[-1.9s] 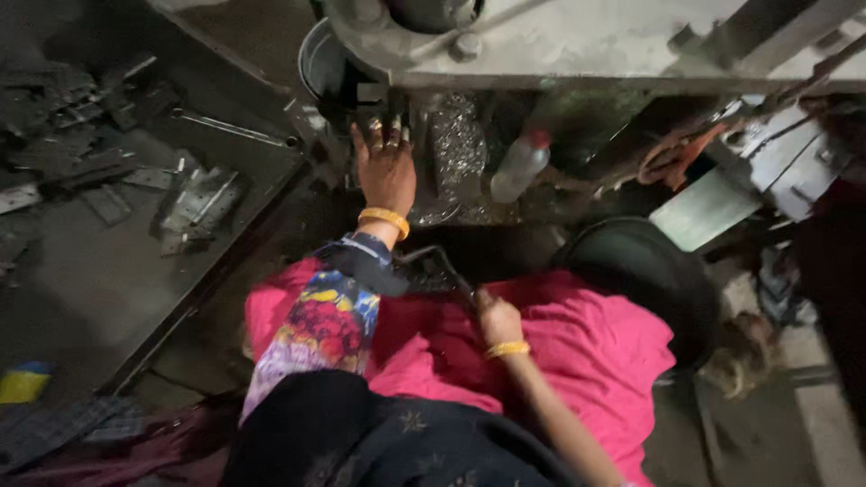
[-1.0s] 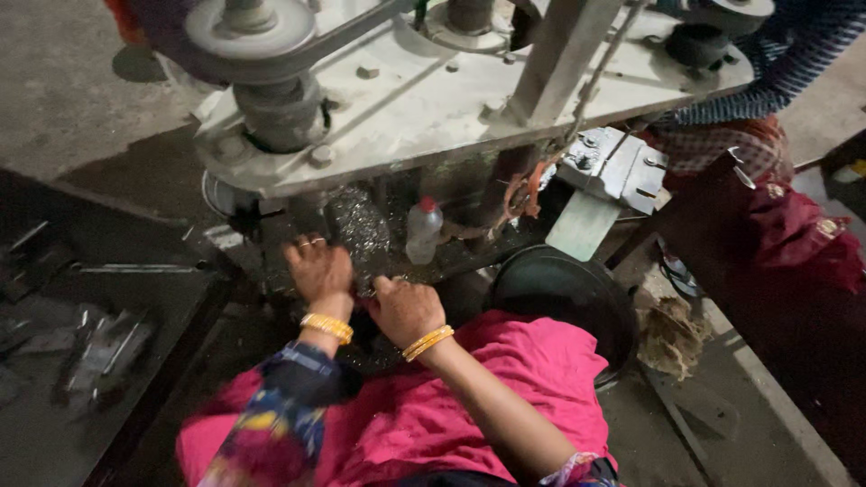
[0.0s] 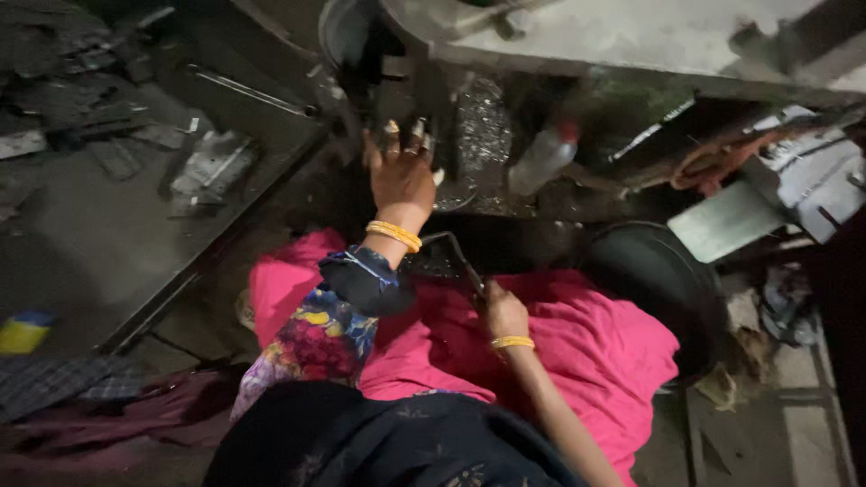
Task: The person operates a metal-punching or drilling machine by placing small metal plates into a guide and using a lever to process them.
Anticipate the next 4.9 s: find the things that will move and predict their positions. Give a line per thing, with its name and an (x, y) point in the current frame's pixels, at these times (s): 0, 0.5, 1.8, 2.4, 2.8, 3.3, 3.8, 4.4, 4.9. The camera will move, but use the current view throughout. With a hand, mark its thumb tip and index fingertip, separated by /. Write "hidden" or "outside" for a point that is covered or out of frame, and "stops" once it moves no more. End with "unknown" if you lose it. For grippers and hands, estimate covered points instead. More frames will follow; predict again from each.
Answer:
bent metal lever handle: (461, 257) (462, 247) (464, 238) (456, 251) (464, 244) (468, 214) (474, 209) (473, 220) (463, 230)
small metal hinge plate: (424, 119) (420, 109) (419, 113) (411, 95) (420, 91) (228, 130) (207, 167) stops
small metal hinge plate: hidden hidden hidden hidden hidden hidden hidden (226, 188) (402, 153)
left hand: (436, 167)/(422, 128) (430, 158)/(421, 125) (422, 137)/(421, 124) (415, 127)/(417, 101) (418, 116)/(418, 100) (274, 157)/(254, 129) (189, 195)/(179, 183) (239, 206)/(230, 187) (422, 176)/(406, 149)
right hand: (475, 295)/(488, 293) (486, 274)/(490, 273) (480, 258)/(494, 263) (469, 284)/(483, 282) (488, 273)/(490, 266) (480, 245)/(493, 235) (482, 221)/(494, 226) (484, 236)/(496, 242) (471, 243)/(483, 240)

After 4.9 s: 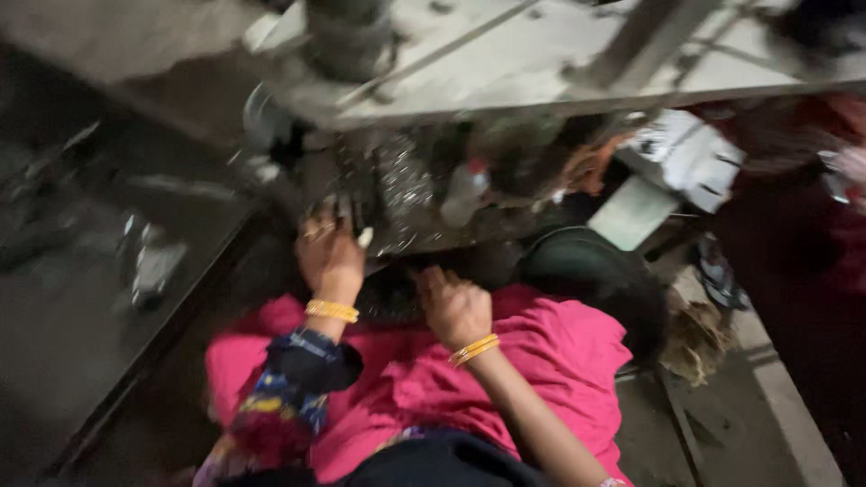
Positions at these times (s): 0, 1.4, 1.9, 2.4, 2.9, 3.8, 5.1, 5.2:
bent metal lever handle: (410, 275) (424, 291) (420, 292) (422, 293) (401, 277) (407, 272) (424, 294) (424, 287)
small metal hinge plate: (342, 214) (352, 173) (346, 171) (348, 164) (353, 174) (356, 183) (350, 175) (349, 175)
left hand: (365, 231)/(346, 209) (368, 210)/(358, 186) (360, 201)/(356, 178) (363, 191)/(355, 167) (375, 209)/(365, 184) (383, 229)/(367, 194) (379, 208)/(363, 185) (373, 224)/(363, 200)
right hand: (419, 285)/(430, 281) (445, 320)/(449, 314) (447, 314)/(453, 312) (449, 320)/(452, 301) (416, 283)/(432, 268) (418, 294)/(435, 269) (443, 326)/(455, 316) (440, 318)/(451, 309)

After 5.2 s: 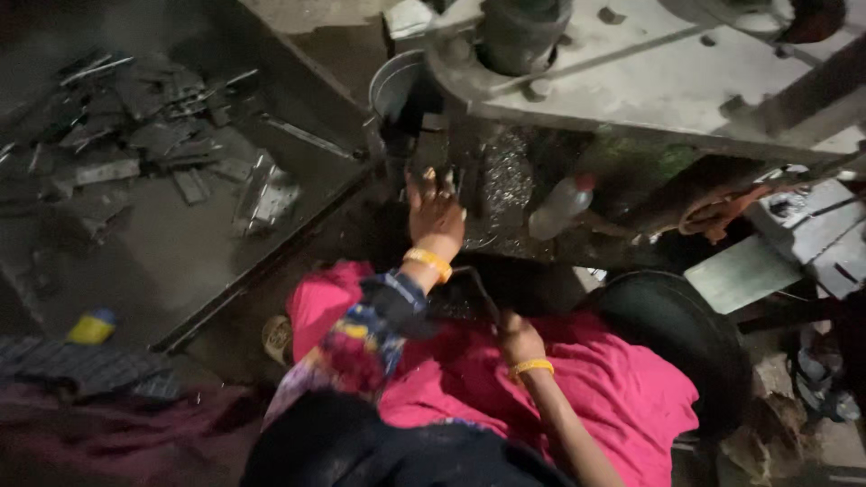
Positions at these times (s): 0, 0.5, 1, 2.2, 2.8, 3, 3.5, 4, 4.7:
left hand: (457, 217)/(454, 194) (457, 205)/(456, 182) (450, 195)/(451, 172) (448, 200)/(455, 176) (448, 198)/(449, 180) stops

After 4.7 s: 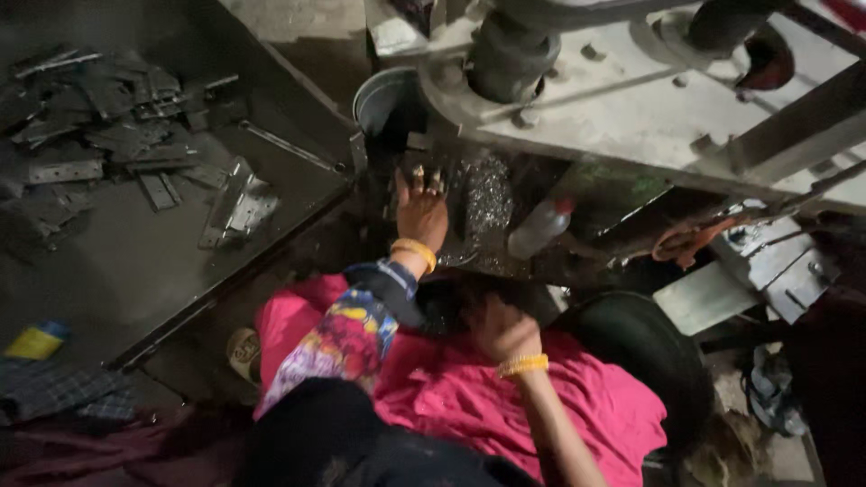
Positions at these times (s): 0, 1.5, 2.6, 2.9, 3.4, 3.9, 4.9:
small metal hinge plate: (436, 169) (378, 172) (240, 194) (233, 202) (245, 201) stops
small metal hinge plate: hidden hidden hidden hidden hidden (208, 213) (442, 194)
left hand: (440, 205)/(439, 188) (400, 201)/(408, 175) (243, 230)/(206, 207) (230, 231)/(205, 220) (227, 227)/(191, 213) (220, 222)/(195, 218) (447, 246)/(459, 215)
right hand: (488, 324)/(494, 316) (480, 337)/(488, 327) (478, 306)/(491, 299) (475, 309)/(490, 301) (477, 308)/(492, 302) (477, 308)/(491, 301) (477, 318)/(494, 306)

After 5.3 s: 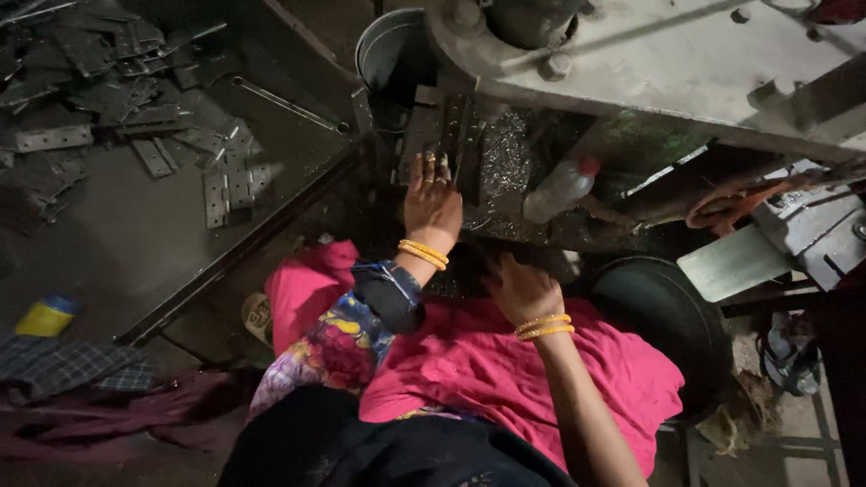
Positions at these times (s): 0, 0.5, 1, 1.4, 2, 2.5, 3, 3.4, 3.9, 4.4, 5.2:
small metal hinge plate: (453, 135) (456, 138) (451, 135) (447, 139) (447, 126) (451, 170) (456, 142) (454, 155) (455, 137) (449, 130) (449, 131)
left hand: (458, 192)/(450, 161) (464, 197)/(450, 164) (461, 187)/(452, 155) (451, 172)/(452, 149) (456, 159)/(454, 136) (466, 231)/(450, 189) (474, 183)/(470, 175) (464, 202)/(450, 168) (458, 183)/(457, 144) (465, 167)/(452, 141) (450, 169)/(449, 142)
right hand: (488, 282)/(507, 272) (490, 282)/(509, 269) (494, 302)/(508, 301) (500, 311)/(501, 311) (496, 308)/(503, 301) (485, 287)/(505, 272) (489, 282)/(506, 266) (477, 292)/(502, 271) (503, 309)/(498, 290) (495, 301)/(502, 299) (485, 300)/(503, 296)

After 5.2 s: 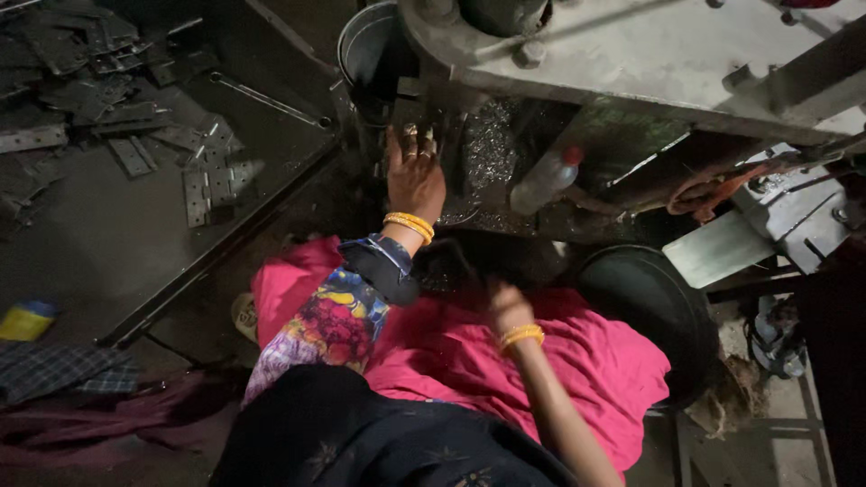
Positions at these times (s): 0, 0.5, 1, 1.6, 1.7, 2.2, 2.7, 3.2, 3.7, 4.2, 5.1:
small metal hinge plate: (432, 124) (429, 110) (315, 169) (207, 161) (208, 149) stops
small metal hinge plate: hidden hidden hidden hidden (244, 181) (280, 168) (430, 152) (428, 139) (425, 135) (428, 126) (428, 116)
left hand: (435, 163)/(433, 136) (439, 149)/(434, 132) (351, 195)/(344, 165) (260, 173)/(227, 144) (265, 189)/(242, 176) (285, 170)/(278, 152) (446, 203)/(434, 167) (436, 187)/(428, 156) (426, 173)/(426, 147) (432, 161)/(430, 138) (433, 150)/(434, 127)
right hand: (474, 294)/(492, 289) (486, 295)/(491, 292) (489, 286)/(504, 260) (480, 250)/(493, 241) (482, 249)/(497, 241) (477, 247)/(495, 238) (478, 259)/(490, 255) (476, 304)/(486, 304) (474, 298)/(483, 297) (484, 289)/(488, 284) (478, 290)/(494, 291)

